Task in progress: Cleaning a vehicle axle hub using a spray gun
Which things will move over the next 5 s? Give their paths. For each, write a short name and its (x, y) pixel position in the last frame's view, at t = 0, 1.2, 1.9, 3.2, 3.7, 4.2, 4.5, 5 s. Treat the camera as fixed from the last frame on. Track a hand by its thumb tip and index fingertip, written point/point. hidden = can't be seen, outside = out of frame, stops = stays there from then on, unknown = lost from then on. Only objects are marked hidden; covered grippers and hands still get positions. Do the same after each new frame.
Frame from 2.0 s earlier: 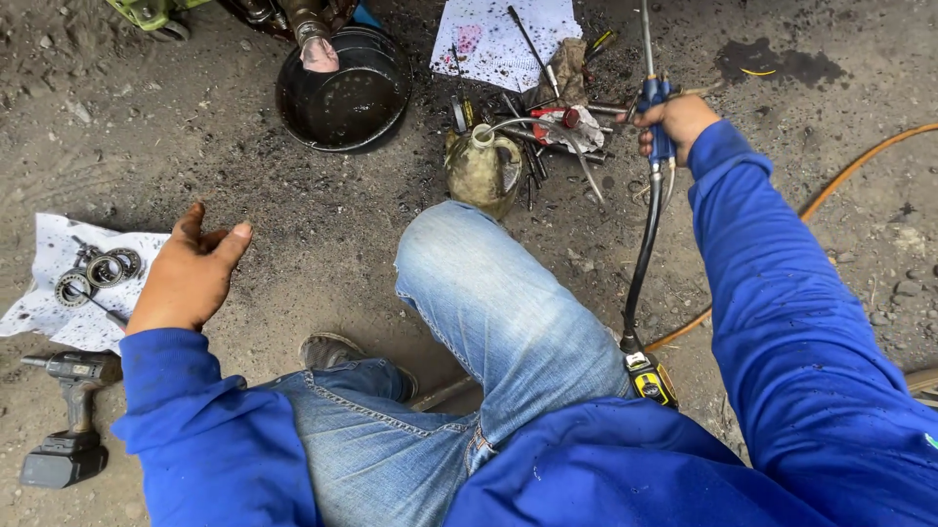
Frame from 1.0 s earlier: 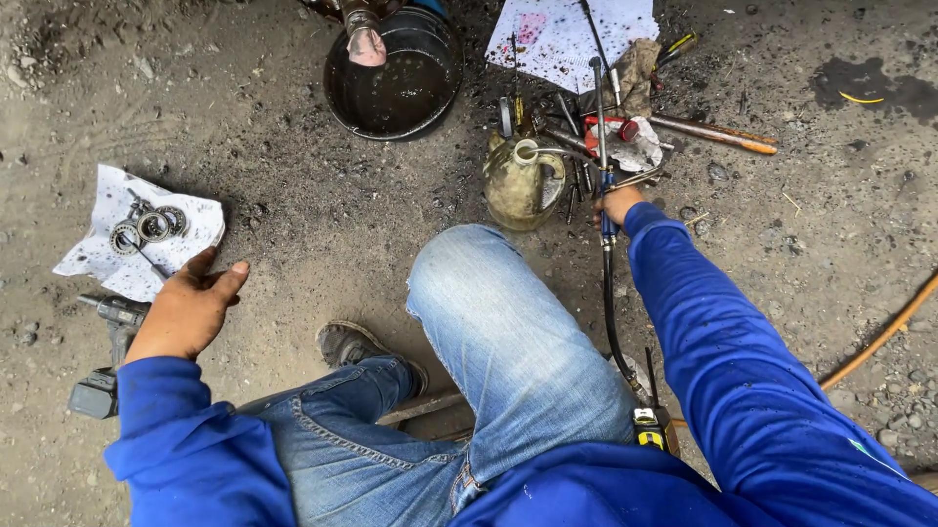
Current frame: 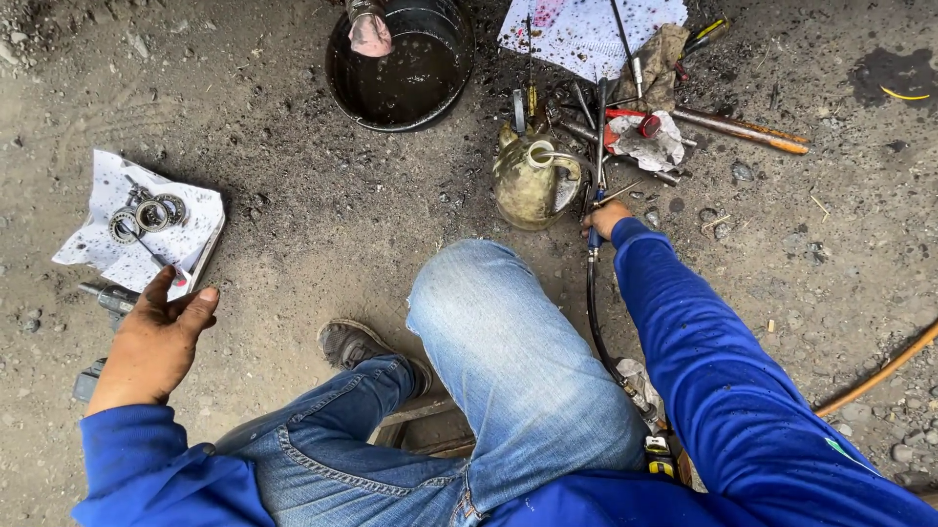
left hand: (212, 294)/(174, 269) (233, 283)/(209, 261) (336, 233)/(307, 181) (311, 332)/(298, 285) (309, 310)/(294, 281) (308, 299)/(290, 268) (310, 289)/(267, 233) (316, 294)/(284, 246)
right hand: (583, 221)/(584, 223) (626, 235)/(638, 243) (513, 96)/(525, 70) (393, 127)/(402, 87) (428, 96)/(449, 41) (421, 92)/(428, 33) (415, 69)/(418, 9) (392, 42)/outside

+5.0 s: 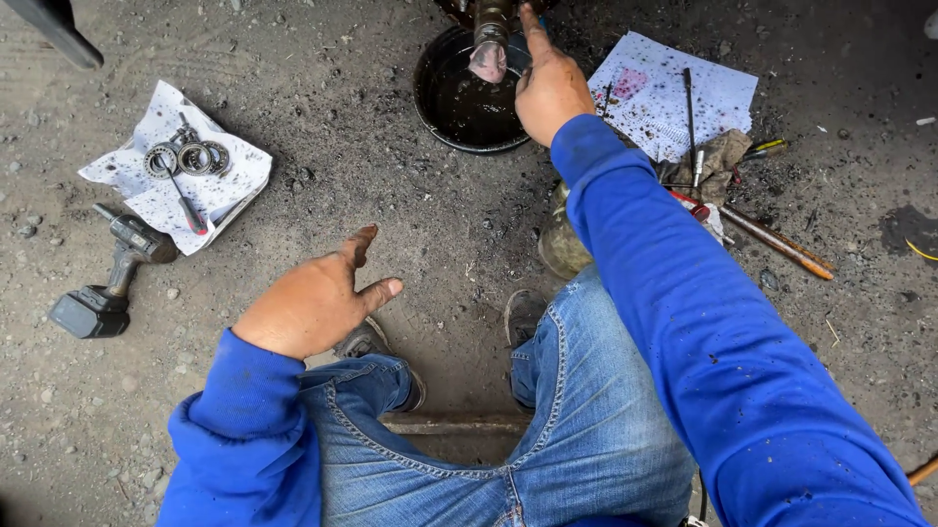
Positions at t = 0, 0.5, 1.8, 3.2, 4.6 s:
left hand: (400, 286)/(372, 230) (397, 300)/(376, 252) (389, 288)/(364, 253) (392, 307)/(369, 253) (388, 300)/(366, 242)
right hand: (527, 74)/(528, 3) (474, 110)/(479, 57) (498, 131)/(508, 96) (501, 152)/(509, 128) (505, 155)/(514, 136)

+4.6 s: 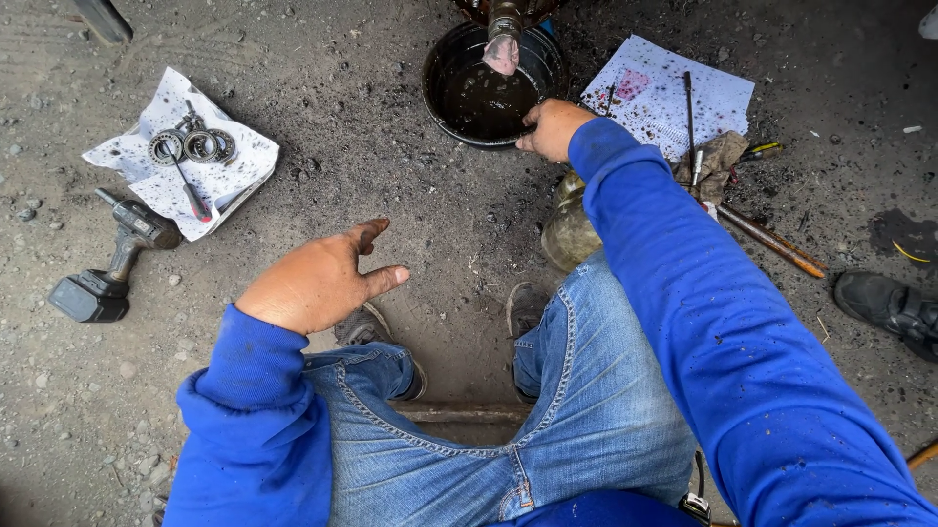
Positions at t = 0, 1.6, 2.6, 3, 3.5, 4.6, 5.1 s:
left hand: (407, 275)/(384, 222) (412, 274)/(381, 194) (475, 172)/(409, 70) (399, 199)/(381, 161) (400, 222)/(371, 183) (472, 156)/(446, 119) (370, 249)/(358, 197)
right hand: (517, 145)/(525, 128) (514, 59)/outside unknown

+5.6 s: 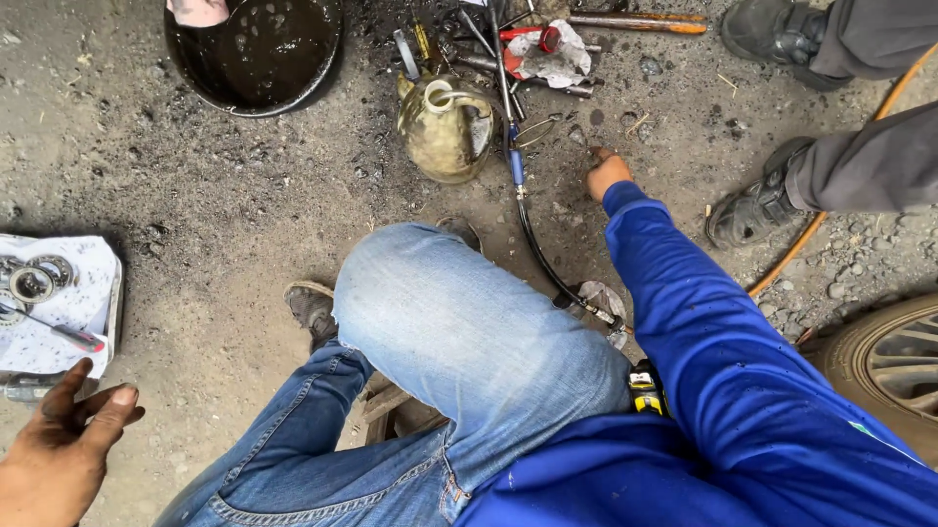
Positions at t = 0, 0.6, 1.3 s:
left hand: (126, 389)/(91, 361) (122, 385)/(58, 362) (65, 399)/(15, 383)
right hand: (592, 171)/(590, 149) (575, 117)/(566, 98) (604, 148)/(615, 117)

